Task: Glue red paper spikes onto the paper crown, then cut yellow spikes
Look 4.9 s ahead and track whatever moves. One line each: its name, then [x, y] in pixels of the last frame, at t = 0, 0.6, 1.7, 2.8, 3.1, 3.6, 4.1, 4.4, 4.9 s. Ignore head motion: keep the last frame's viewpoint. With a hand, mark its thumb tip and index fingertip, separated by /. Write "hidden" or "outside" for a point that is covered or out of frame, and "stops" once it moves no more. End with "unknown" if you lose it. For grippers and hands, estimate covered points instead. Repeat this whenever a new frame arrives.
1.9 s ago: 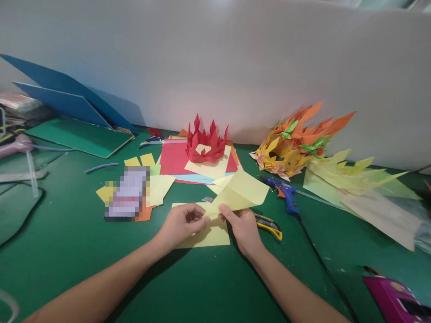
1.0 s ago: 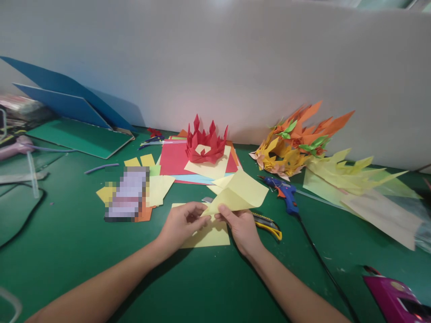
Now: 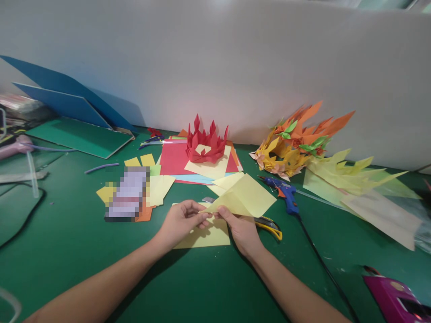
yellow paper sheet, folded and trimmed: [243, 197] [245, 199] [246, 198] [226, 195] [216, 202] [217, 204] [217, 205] [207, 203] [205, 204]
left hand: [214, 215]/[204, 214] [213, 212]/[203, 212] [214, 214]/[204, 216] [207, 214]/[201, 216] [208, 209]/[199, 212] [208, 211]/[198, 214] [208, 209]/[199, 213] [199, 203]/[188, 204] [196, 204]/[191, 205]
right hand: [219, 206]/[217, 211] [220, 206]/[217, 209] [221, 205]/[218, 210] [210, 213]/[208, 210] [205, 220]/[200, 209] [209, 213]/[206, 207] [210, 212]/[206, 207] [212, 209]/[212, 220] [235, 211]/[232, 210]

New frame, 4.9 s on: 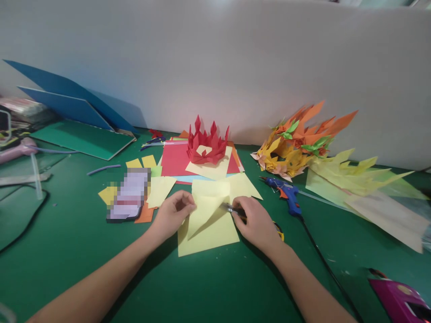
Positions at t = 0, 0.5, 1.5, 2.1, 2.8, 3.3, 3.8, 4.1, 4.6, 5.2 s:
yellow paper sheet, folded and trimmed: [207, 205] [207, 210] [206, 210] [205, 211] [208, 210] [209, 205] [220, 219] [211, 226] [210, 225] [209, 217]
left hand: [197, 205]/[192, 206] [197, 211]/[198, 213] [191, 227]/[200, 218] [188, 229]/[200, 219] [190, 230]/[199, 218] [197, 216]/[195, 212] [193, 210]/[200, 216] [189, 213]/[196, 223] [200, 218]/[212, 218] [200, 205]/[205, 209]
right hand: [237, 212]/[233, 211] [220, 225]/[212, 227] [207, 240]/[196, 235] [211, 235]/[204, 234] [231, 210]/[228, 216] [235, 205]/[229, 201] [230, 211]/[231, 203] [232, 222]/[219, 227] [226, 229]/[221, 232] [222, 216]/[224, 224]

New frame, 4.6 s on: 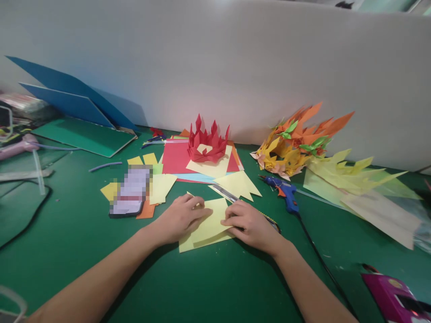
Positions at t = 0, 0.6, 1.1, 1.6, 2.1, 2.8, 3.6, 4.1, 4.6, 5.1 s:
yellow paper sheet, folded and trimmed: [210, 222] [209, 214] [211, 212] [211, 212] [212, 212] [212, 207] [212, 211] stops
yellow utility knife: [232, 197] [232, 197] [232, 197] [232, 197] [232, 197] [232, 197] [232, 197] [245, 208] [236, 207] [242, 212]
left hand: [201, 215]/[212, 215] [200, 202]/[205, 206] [202, 212]/[207, 212] [204, 213]/[208, 218] [205, 213]/[210, 217] [203, 213]/[208, 217] [203, 216]/[210, 217] [199, 224]/[210, 217] [200, 225]/[205, 218] [200, 211]/[202, 217]
right hand: [226, 225]/[220, 228] [221, 213]/[224, 221] [219, 209]/[226, 217] [220, 210]/[221, 207] [230, 220]/[223, 224] [204, 233]/[200, 231] [233, 222]/[232, 231] [243, 211]/[236, 204] [244, 212]/[231, 205] [238, 215]/[225, 211]

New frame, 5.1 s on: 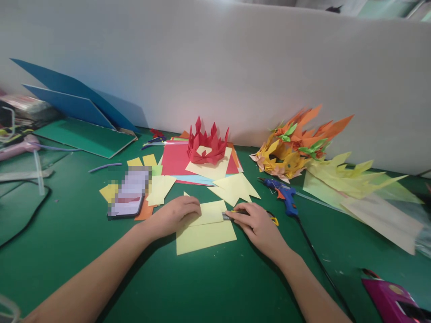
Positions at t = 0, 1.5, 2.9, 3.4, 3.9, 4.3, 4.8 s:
yellow utility knife: [241, 214] [236, 223] [233, 225] [227, 226] [223, 228] [219, 231] [238, 210]
left hand: [199, 213]/[201, 219] [198, 213]/[202, 221] [195, 212]/[203, 218] [190, 211]/[202, 218] [187, 211]/[203, 218] [195, 210]/[206, 211] [200, 219]/[206, 210]
right hand: [237, 218]/[224, 213] [237, 224]/[224, 223] [231, 227]/[219, 227] [225, 228]/[214, 226] [221, 230]/[210, 226] [228, 231]/[214, 229] [237, 210]/[230, 202]

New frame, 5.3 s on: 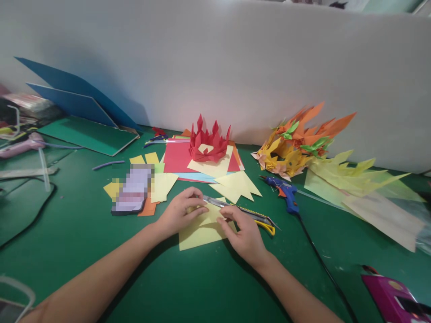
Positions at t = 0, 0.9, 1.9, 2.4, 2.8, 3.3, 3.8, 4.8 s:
yellow paper sheet, folded and trimmed: [211, 216] [234, 187] stops
yellow paper sheet: [205, 232] [205, 232] [207, 224] [200, 232] [203, 229] [206, 229] [208, 213] [207, 225]
yellow paper sheet: hidden hidden hidden hidden [203, 231] [207, 234] [192, 247] [192, 247]
yellow paper offcut strip: [193, 209] [169, 180] [161, 187] stops
left hand: [207, 206]/[206, 211] [167, 184]/[171, 187] [200, 214]/[198, 198] [203, 225]/[204, 204] [205, 211]/[198, 212] [204, 207]/[200, 216] [202, 198]/[196, 200] [208, 203]/[197, 218]
right hand: [220, 219]/[216, 216] [247, 200]/[240, 185] [225, 217]/[220, 208] [216, 226]/[204, 216] [223, 216]/[222, 198] [233, 207]/[230, 212] [232, 206]/[235, 202] [212, 220]/[209, 192]

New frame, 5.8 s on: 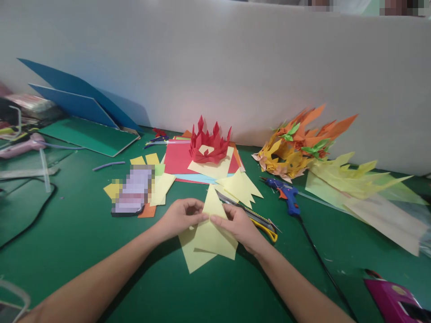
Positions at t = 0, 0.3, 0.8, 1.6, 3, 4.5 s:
yellow paper sheet: [215, 229] [215, 232] [217, 233] [216, 233] [208, 245] [205, 231]
left hand: [211, 217]/[205, 215] [213, 222]/[207, 218] [211, 216]/[210, 212] [210, 215]/[207, 210] [205, 216]/[210, 218] [193, 232]/[204, 213]
right hand: [209, 216]/[208, 214] [210, 217]/[208, 216] [210, 219]/[209, 215] [209, 217]/[209, 216] [217, 206]/[216, 205] [205, 226]/[196, 226]

